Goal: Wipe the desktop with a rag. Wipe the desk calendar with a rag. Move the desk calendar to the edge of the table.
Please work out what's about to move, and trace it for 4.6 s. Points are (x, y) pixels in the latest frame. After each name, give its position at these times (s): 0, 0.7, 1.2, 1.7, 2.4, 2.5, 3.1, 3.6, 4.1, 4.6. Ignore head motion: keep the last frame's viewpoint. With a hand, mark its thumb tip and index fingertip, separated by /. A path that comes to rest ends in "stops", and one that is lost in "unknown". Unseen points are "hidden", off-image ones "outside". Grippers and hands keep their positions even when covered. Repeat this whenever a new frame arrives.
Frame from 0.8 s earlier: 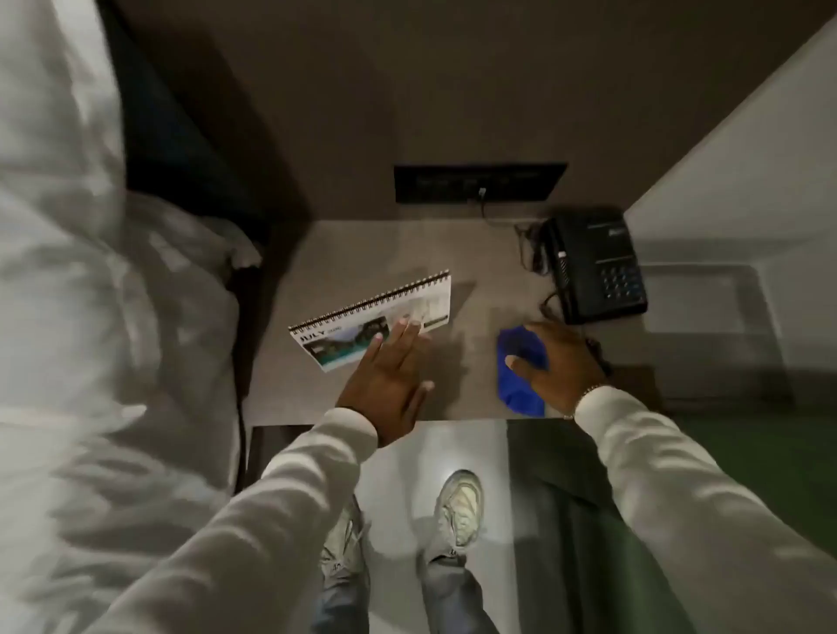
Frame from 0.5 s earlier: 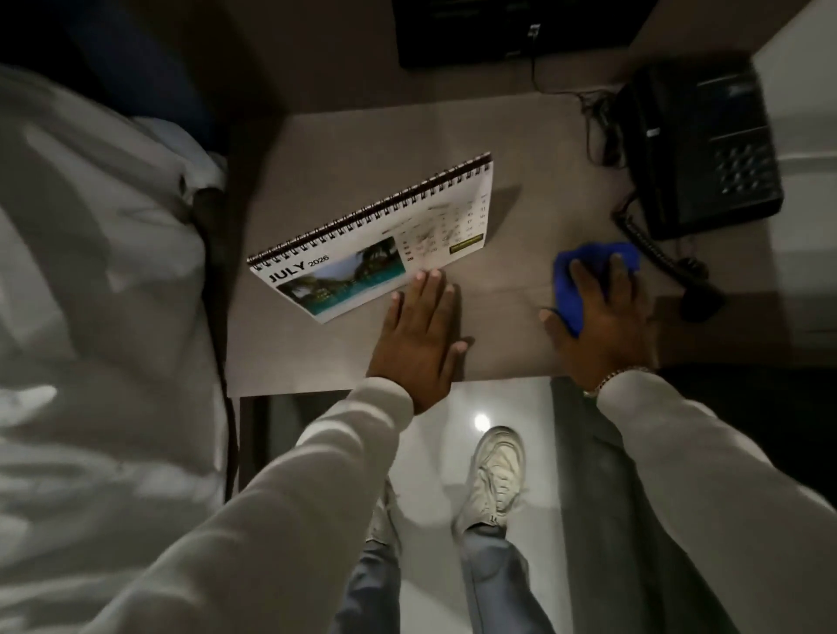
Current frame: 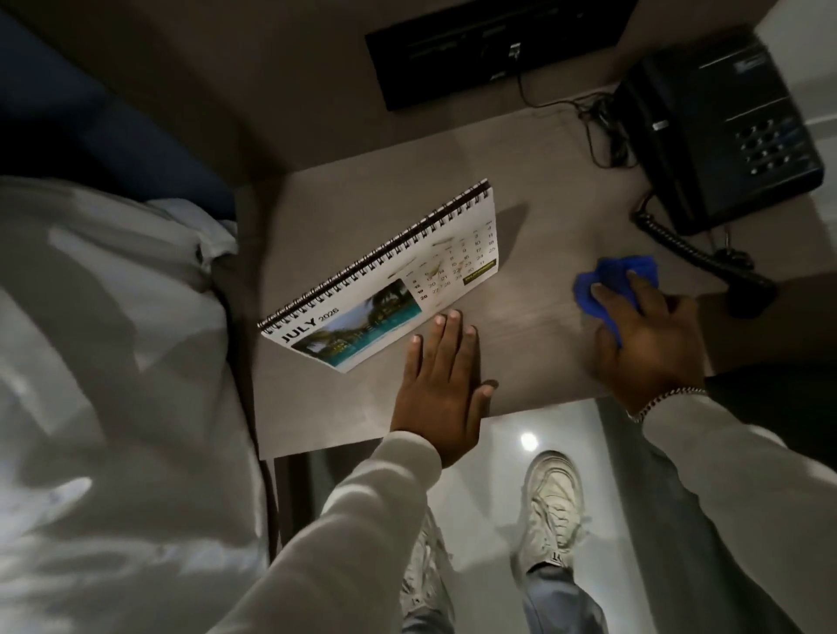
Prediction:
blue rag: (616, 295) (474, 332) (442, 276) (440, 270) (430, 279) (470, 255) (447, 277) (377, 353) (545, 320) (606, 300)
spiral-bound desk calendar: (390, 282) (408, 278) (393, 274) (397, 272) (395, 271) (395, 272) (393, 271) (404, 276) (410, 277) (400, 288)
left hand: (485, 384)/(467, 331) (380, 345)/(385, 225) (377, 339)/(408, 226) (378, 340)/(412, 225) (379, 337)/(411, 227) (380, 337)/(412, 226) (378, 336)/(413, 231) (380, 338)/(417, 233) (381, 331)/(407, 234) (319, 313)/(271, 224)
right hand: (607, 324)/(607, 290) (466, 329)/(492, 290) (415, 286)/(448, 250) (397, 283)/(429, 248) (388, 291)/(424, 258) (436, 263)/(469, 233) (407, 288)/(437, 253) (345, 362)/(368, 325) (546, 355)/(538, 313) (544, 322)/(584, 275)

